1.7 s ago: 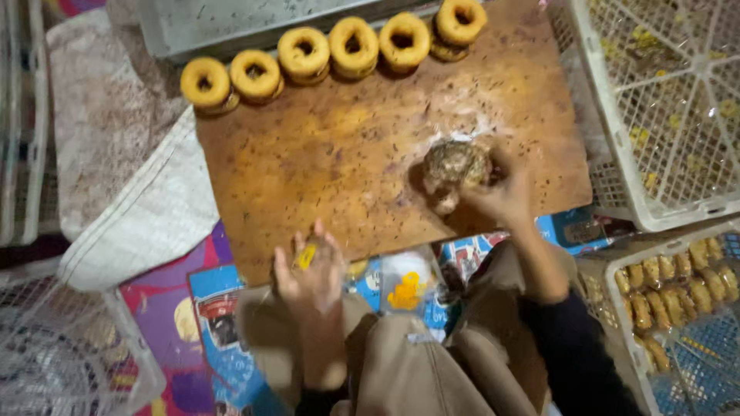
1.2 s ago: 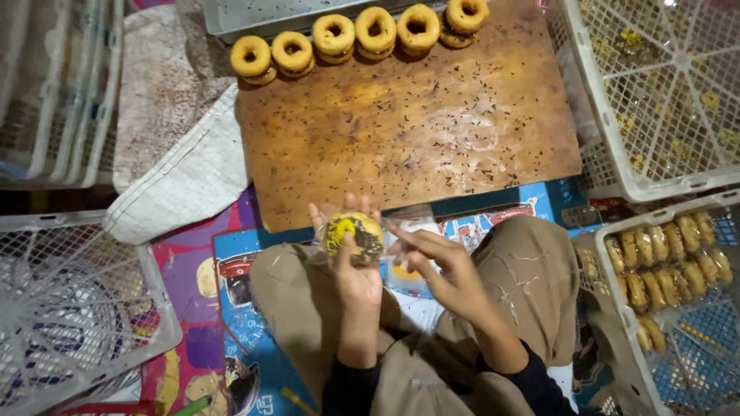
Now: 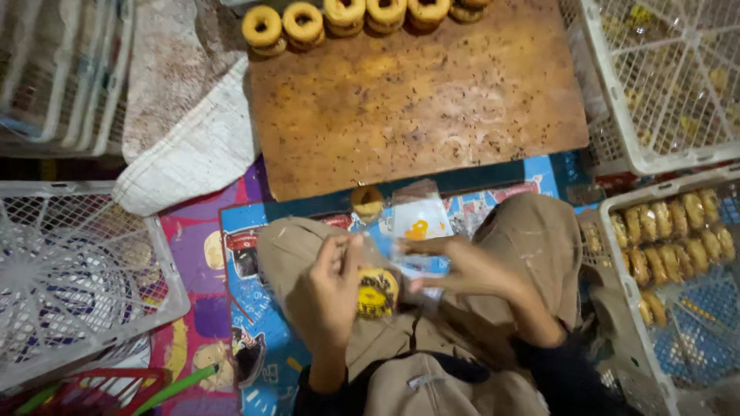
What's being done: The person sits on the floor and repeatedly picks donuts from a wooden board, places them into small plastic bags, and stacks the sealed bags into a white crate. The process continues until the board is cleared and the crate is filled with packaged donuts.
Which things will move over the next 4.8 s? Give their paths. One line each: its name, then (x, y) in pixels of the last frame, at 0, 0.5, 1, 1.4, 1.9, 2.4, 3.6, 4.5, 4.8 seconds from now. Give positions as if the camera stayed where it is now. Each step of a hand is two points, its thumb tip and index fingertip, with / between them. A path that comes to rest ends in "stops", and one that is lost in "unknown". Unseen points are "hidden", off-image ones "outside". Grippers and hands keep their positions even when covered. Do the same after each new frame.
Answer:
chocolate sprinkle donut: (375, 292) (345, 272) (357, 199) stops
chocolate sprinkle donut: outside outside outside outside outside outside (435, 334) (389, 303) (368, 310)
clear bag with yellow logo: (375, 292) (345, 275) (357, 200) stops
clear bag with yellow logo: hidden (407, 221) (407, 221) (407, 211) (429, 195) (351, 189) (434, 333) (390, 304) (369, 309)
left hand: (351, 244)/(345, 242) (326, 275)/(322, 283) (372, 219)/(366, 214) (401, 220)/(392, 211) (394, 218)/(398, 185) (318, 210)/(330, 194) (413, 271)/(405, 261) (367, 248)/(365, 246) (347, 258)/(343, 258)
right hand: (425, 275)/(416, 239) (383, 262)/(386, 269) (414, 224)/(415, 217) (422, 227)/(416, 222) (428, 264)/(420, 228) (463, 5)/outside (448, 277)/(429, 255) (449, 262)/(435, 217) (394, 313)/(371, 287)

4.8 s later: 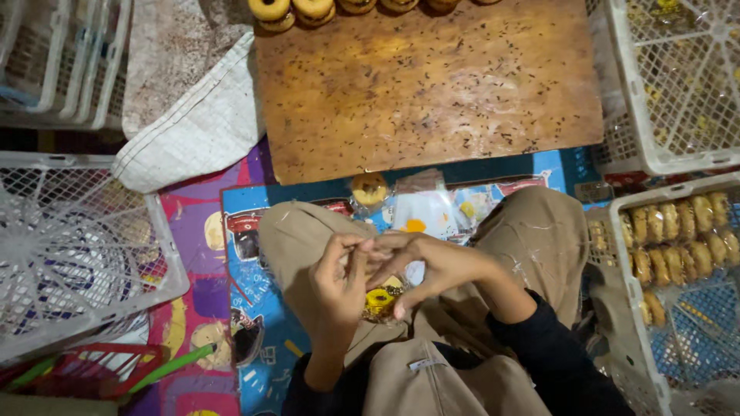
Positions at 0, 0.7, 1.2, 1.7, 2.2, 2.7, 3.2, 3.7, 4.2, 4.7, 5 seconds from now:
chocolate sprinkle donut: (383, 299) (342, 251) (378, 186) (368, 186) stops
chocolate sprinkle donut: outside outside outside outside outside outside (434, 156) (390, 186) (472, 283) (391, 314) (343, 240)
clear bag with yellow logo: (383, 299) (341, 254) (377, 187) (368, 186) stops
clear bag with yellow logo: hidden hidden (421, 227) (471, 216) (482, 176) (349, 192) (365, 170) (384, 187) (453, 248) (388, 293) (347, 234)
left hand: (358, 247)/(354, 247) (325, 264)/(322, 272) (367, 200)/(352, 193) (430, 208)/(447, 211) (457, 214)/(439, 180) (322, 172)/(334, 163) (338, 156)/(350, 140) (364, 187)/(347, 162) (445, 295)/(435, 286) (374, 273)/(368, 272) (323, 243)/(319, 243)
right hand: (403, 305)/(380, 278) (403, 240)/(402, 241) (471, 220)/(470, 209) (468, 229)/(473, 200) (452, 200)/(452, 169) (479, 23)/outside (451, 193)/(461, 164) (410, 214)/(413, 197) (476, 293)/(464, 264) (485, 199)/(488, 180) (372, 228)/(371, 224)

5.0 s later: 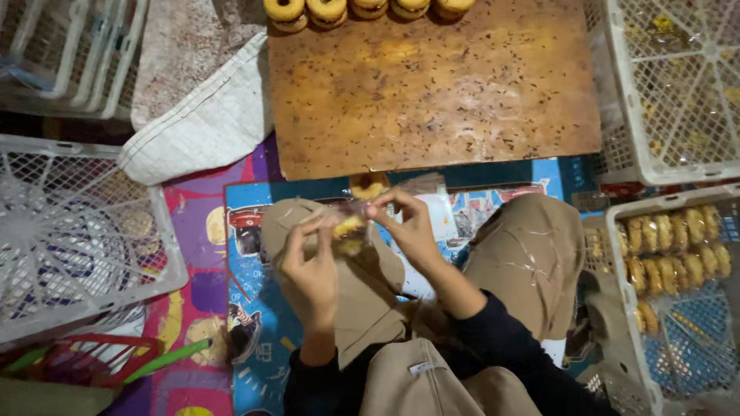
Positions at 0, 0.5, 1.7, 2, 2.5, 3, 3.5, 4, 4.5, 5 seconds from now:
chocolate sprinkle donut: (350, 232) (358, 215) hidden hidden hidden hidden hidden hidden hidden hidden
stack of bagged donuts: hidden hidden (318, 311) (331, 307) (624, 282) (703, 307) (697, 312) (710, 311) (718, 312) (704, 304)
left hand: (329, 236)/(325, 237) (349, 246)/(344, 249) (357, 361)/(279, 295) (349, 345)/(295, 281) (521, 284)/(509, 228) (457, 245)/(459, 233) (433, 243)/(437, 236) (435, 244)/(439, 239) (439, 246)/(443, 242) (431, 249)/(435, 245)
right hand: (376, 223)/(375, 219) (365, 228)/(378, 229) (344, 352)/(316, 275) (346, 352)/(320, 289) (584, 312)/(637, 269) (651, 301)/(712, 287) (739, 343)/(712, 321) outside/(723, 322) (738, 323)/outside (729, 302)/outside

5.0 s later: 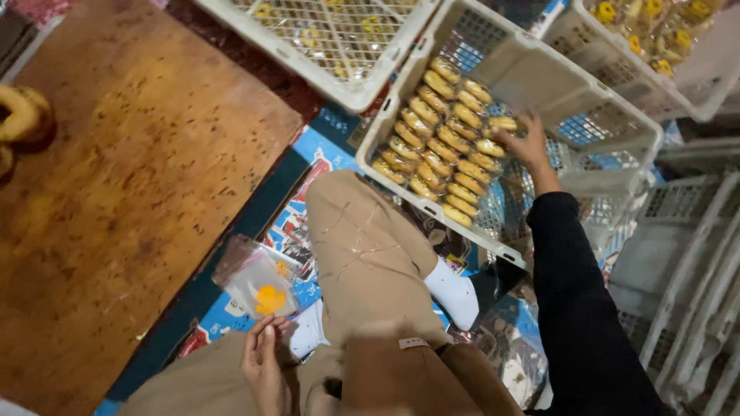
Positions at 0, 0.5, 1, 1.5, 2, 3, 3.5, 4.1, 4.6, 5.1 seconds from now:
chocolate sprinkle donut: (12, 113) (12, 113) (12, 113) (12, 113) (12, 113) (12, 113) (12, 113) outside (130, 405) outside
clear bag with yellow logo: (258, 281) (258, 281) (258, 281) (258, 281) (258, 281) (247, 286) (198, 351) outside (117, 414) outside
left hand: (270, 330)/(273, 318) (264, 344)/(268, 332) (249, 357)/(254, 345) (257, 347)/(262, 335) (260, 349)/(264, 337) (251, 311)/(234, 316) outside/(135, 379) outside outside/(72, 404) outside
right hand: (503, 126)/(523, 110) (502, 121)/(508, 106) (506, 121)/(508, 112) (503, 145)/(512, 145) (526, 161)/(495, 162) (263, 290)/(262, 282) (214, 406)/(158, 369) (4, 161)/outside (164, 413)/(133, 386) outside

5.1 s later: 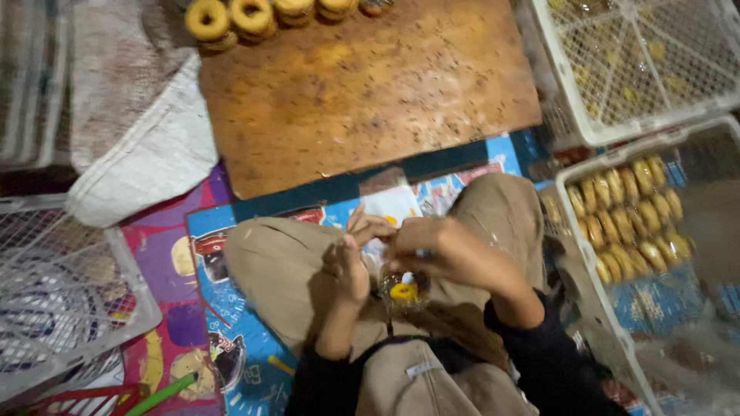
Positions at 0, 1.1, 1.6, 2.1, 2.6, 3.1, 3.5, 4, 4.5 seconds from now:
chocolate sprinkle donut: (405, 285) (281, 224) (318, 202) (322, 207) stops
chocolate sprinkle donut: (376, 5) (376, 5) (376, 5) (376, 5) (376, 5) (351, 81) (307, 170) (291, 205) (399, 316)
clear bag with yellow logo: (405, 285) (282, 226) (318, 202) (322, 207) stops
clear bag with yellow logo: hidden (366, 203) (374, 213) (390, 193) (264, 183) (256, 158) (307, 169) (285, 200) (403, 312)
left hand: (366, 234)/(375, 228) (272, 252)/(267, 253) (313, 203)/(303, 200) (387, 184)/(388, 189) (238, 173)/(248, 166) (231, 158)/(245, 144) (276, 177)/(285, 148) (277, 219)/(279, 158) (371, 268)/(363, 252)
right hand: (399, 265)/(387, 251) (316, 240)/(319, 246) (380, 196)/(384, 195) (395, 214)/(390, 206) (345, 102)/(348, 75) (361, 94)/(366, 61) (329, 191)/(332, 156) (347, 239)/(320, 196) (401, 278)/(380, 261)

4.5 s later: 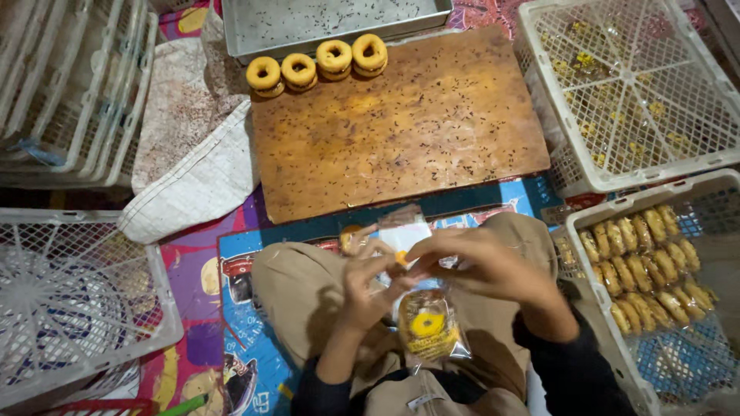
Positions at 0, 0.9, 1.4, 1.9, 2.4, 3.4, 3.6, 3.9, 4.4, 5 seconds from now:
chocolate sprinkle donut: (425, 318) (404, 280) (403, 274) (398, 270) (367, 290) (359, 235) stops
chocolate sprinkle donut: (369, 51) (369, 51) (369, 51) (369, 51) (369, 51) (369, 51) (369, 51) (376, 64) (366, 172) (378, 219)
clear bag with yellow logo: (428, 322) (404, 282) (404, 276) (398, 272) (367, 290) (359, 235) stops
clear bag with yellow logo: hidden (410, 242) (410, 242) (410, 242) (410, 242) (423, 257) (445, 216) (307, 219) (327, 205) (381, 233)
left hand: (404, 276)/(399, 263) (407, 305)/(404, 295) (404, 302)/(406, 293) (408, 288)/(408, 281) (342, 259)/(338, 262) (420, 251)/(423, 239) (399, 231)/(382, 204) (282, 213)/(293, 206) (305, 203)/(313, 187) (355, 236)/(344, 223)
right hand: (431, 283)/(415, 265) (444, 305)/(433, 290) (478, 261)/(470, 251) (437, 306)/(423, 286) (399, 276)/(391, 253) (423, 267)/(418, 260) (413, 241)/(411, 222) (370, 101)/(390, 82) (387, 210)/(389, 174) (389, 256)/(383, 243)

